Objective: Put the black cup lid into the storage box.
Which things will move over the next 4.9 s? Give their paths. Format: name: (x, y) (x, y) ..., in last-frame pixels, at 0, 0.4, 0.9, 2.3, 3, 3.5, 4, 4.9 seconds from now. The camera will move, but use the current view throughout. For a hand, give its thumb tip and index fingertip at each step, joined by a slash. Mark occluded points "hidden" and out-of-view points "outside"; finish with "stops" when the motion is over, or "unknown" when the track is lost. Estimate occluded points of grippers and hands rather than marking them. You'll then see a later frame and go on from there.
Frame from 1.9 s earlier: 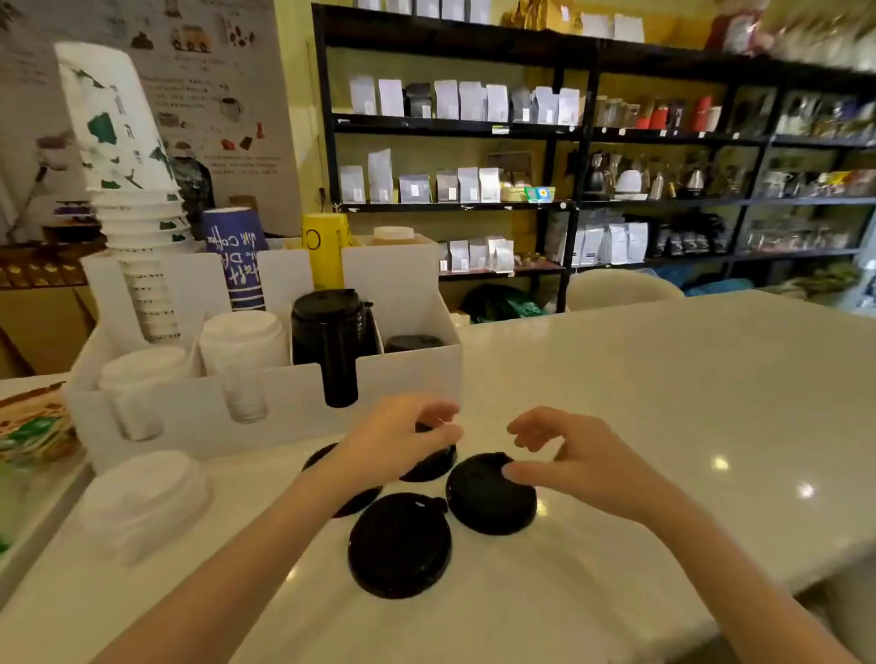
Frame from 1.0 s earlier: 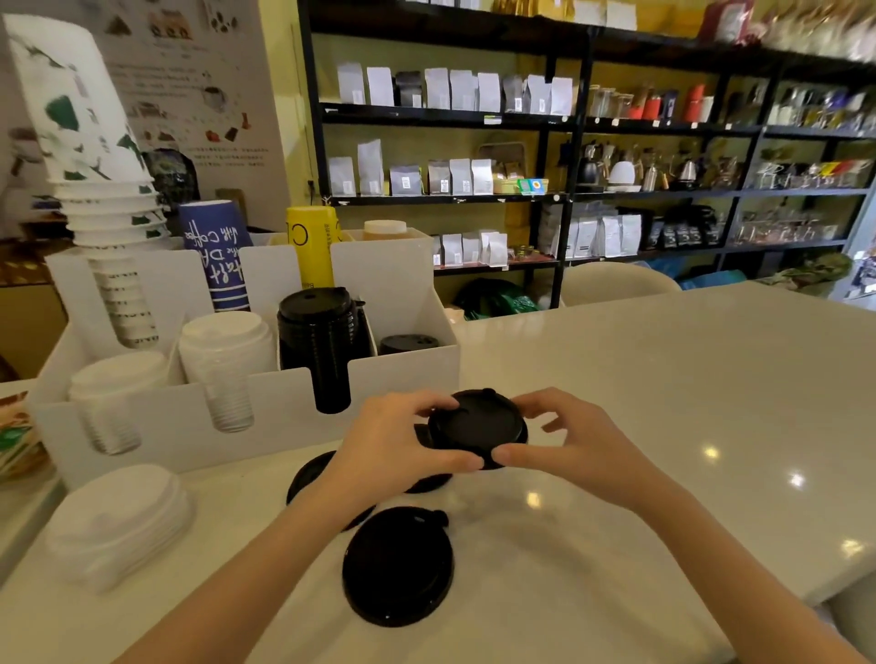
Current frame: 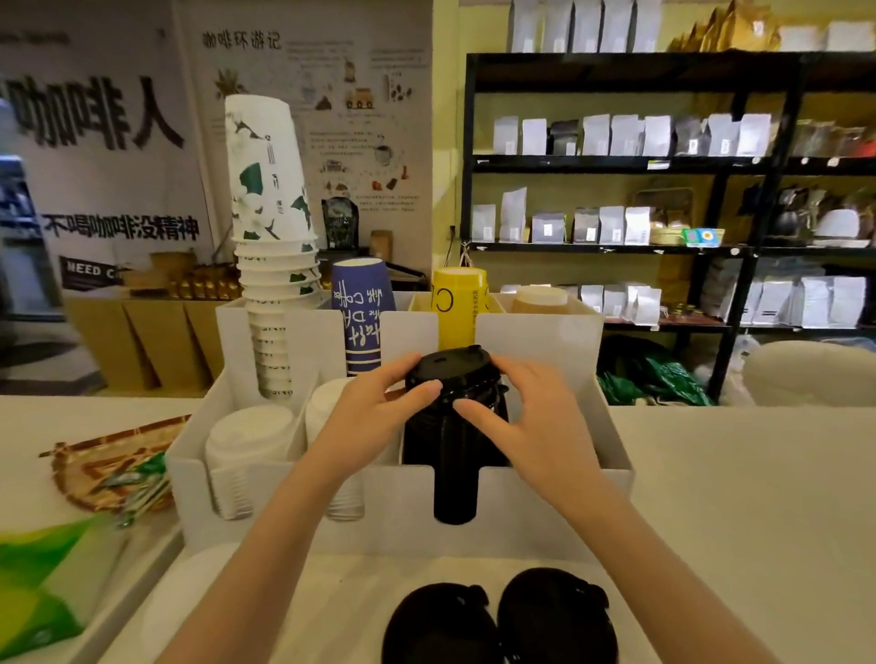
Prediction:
black cup lid: (557, 624) (557, 624) (557, 624) (557, 624) (558, 615) (580, 538) (492, 355) (451, 372)
left hand: (438, 379)/(442, 345) (451, 388)/(444, 353) (449, 392)/(440, 353) (479, 414)/(455, 343) outside/(543, 603) (626, 600)/(563, 463) (509, 389)/(471, 318) (457, 375)/(449, 352)
right hand: (458, 397)/(476, 350) (456, 409)/(485, 374) (474, 412)/(482, 399) (496, 418)/(512, 360) (617, 607)/(577, 570) (655, 520)/(613, 496) (565, 349)/(530, 316) (511, 376)/(480, 357)

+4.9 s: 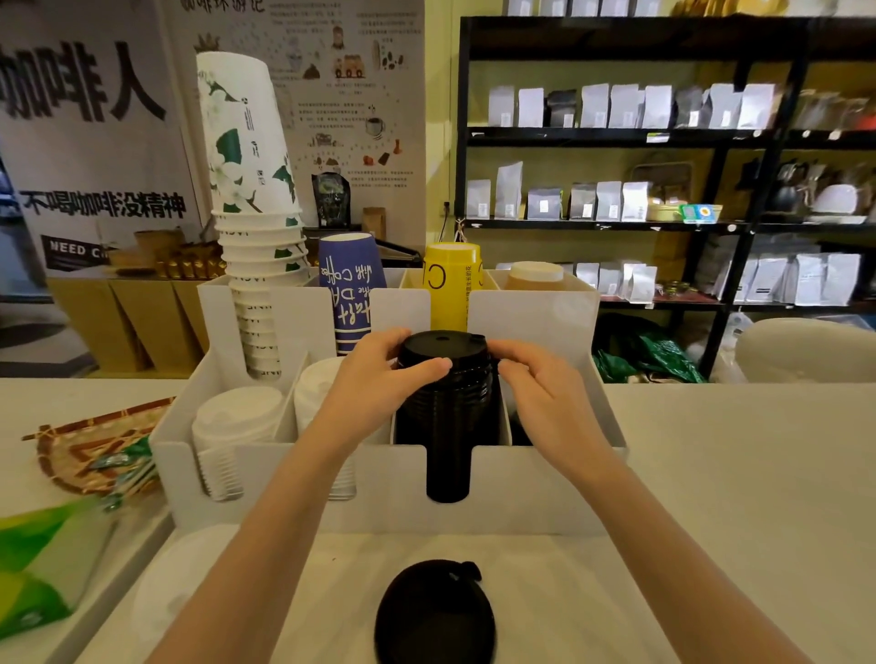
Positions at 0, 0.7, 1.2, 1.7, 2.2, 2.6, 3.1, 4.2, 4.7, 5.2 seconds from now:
black cup lid: (435, 620) (435, 620) (435, 620) (438, 623) (436, 571) (443, 380) (444, 325) (445, 349) stops
left hand: (449, 354)/(441, 330) (459, 369)/(440, 340) (430, 423)/(408, 360) outside/(428, 569) (448, 663)/(419, 527) (441, 434)/(417, 343) (420, 346)/(414, 298) (435, 368)/(424, 328) (448, 452)/(436, 388) outside/(490, 623)
right hand: (505, 354)/(473, 335) (509, 361)/(482, 341) (512, 424)/(492, 395) (474, 570)/(452, 544) (494, 521)/(458, 498) (519, 363)/(477, 326) (492, 345)/(459, 310) (496, 355)/(479, 332) (517, 435)/(516, 378) outside/(529, 641)

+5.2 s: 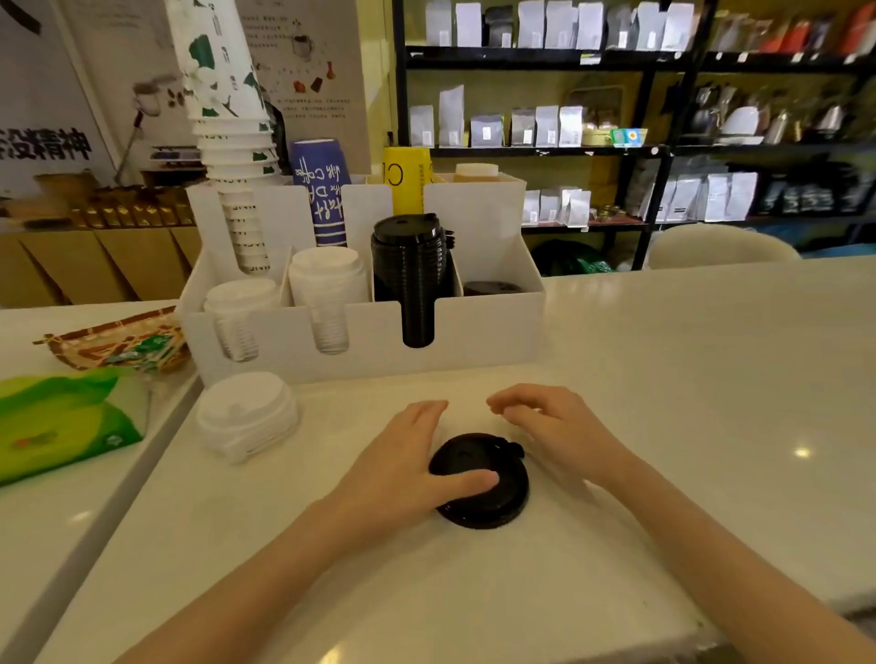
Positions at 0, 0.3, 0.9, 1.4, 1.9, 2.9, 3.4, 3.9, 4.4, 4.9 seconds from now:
black cup lid: (479, 481) (481, 478) (461, 410) (427, 262) (405, 216) (407, 231) (407, 229) (409, 226) stops
left hand: (499, 475)/(455, 391) (507, 533)/(465, 446) (488, 449)/(451, 364) (446, 270)/(410, 225) (418, 224)/(382, 192) (420, 237)/(388, 204) (426, 256)/(389, 205) (427, 249)/(406, 200) (425, 252)/(391, 212) (428, 237)/(395, 195)
right hand: (505, 406)/(480, 400) (520, 436)/(487, 442) (508, 381)/(474, 373) (476, 236)/(448, 228) (446, 196)/(427, 179) (445, 206)/(429, 204) (451, 205)/(434, 211) (450, 210)/(434, 217) (454, 210)/(438, 223) (436, 207)/(426, 193)

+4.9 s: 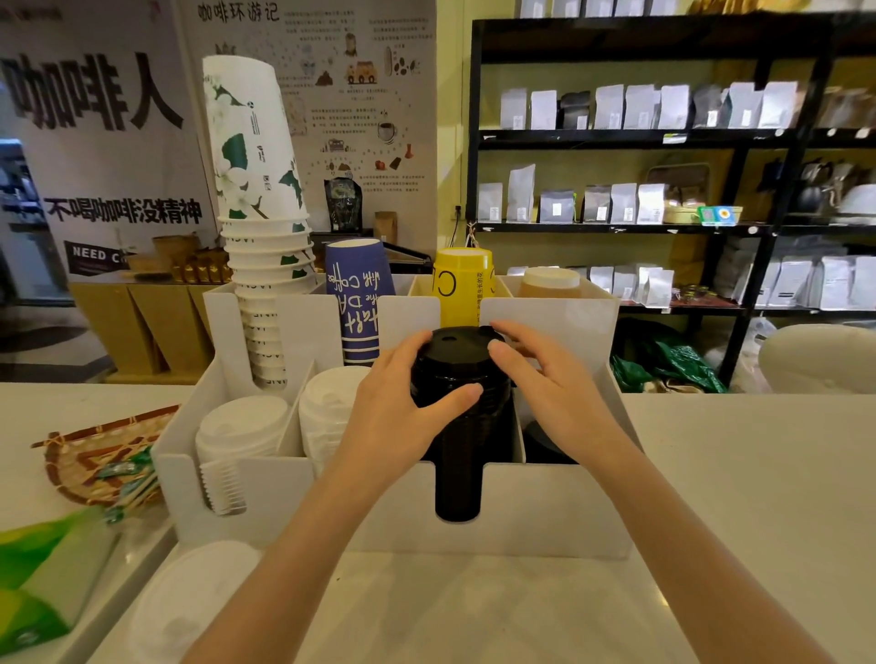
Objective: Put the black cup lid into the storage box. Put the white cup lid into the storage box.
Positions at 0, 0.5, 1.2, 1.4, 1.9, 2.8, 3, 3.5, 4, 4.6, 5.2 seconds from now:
stack of white cup lids: (192, 600) (192, 600) (192, 600) (192, 600) (192, 600) (199, 617) (193, 612) (184, 449) (235, 381) (242, 405) (244, 408)
left hand: (480, 382)/(440, 318) (478, 383)/(438, 323) (477, 390)/(438, 349) (475, 393)/(438, 346) (300, 421)/(288, 372) outside/(177, 551) outside/(184, 567) (185, 525)/(142, 401) (240, 415)/(207, 349) (250, 436)/(224, 374) (237, 451)/(228, 382)
right hand: (494, 340)/(482, 314) (497, 341)/(490, 309) (494, 348)/(481, 322) (494, 347)/(483, 323) (433, 373)/(433, 323) (236, 566)/(228, 568) (245, 560)/(233, 573) (241, 402)/(230, 390) (249, 355)/(260, 337) (258, 377)/(264, 367) (249, 383)/(271, 381)

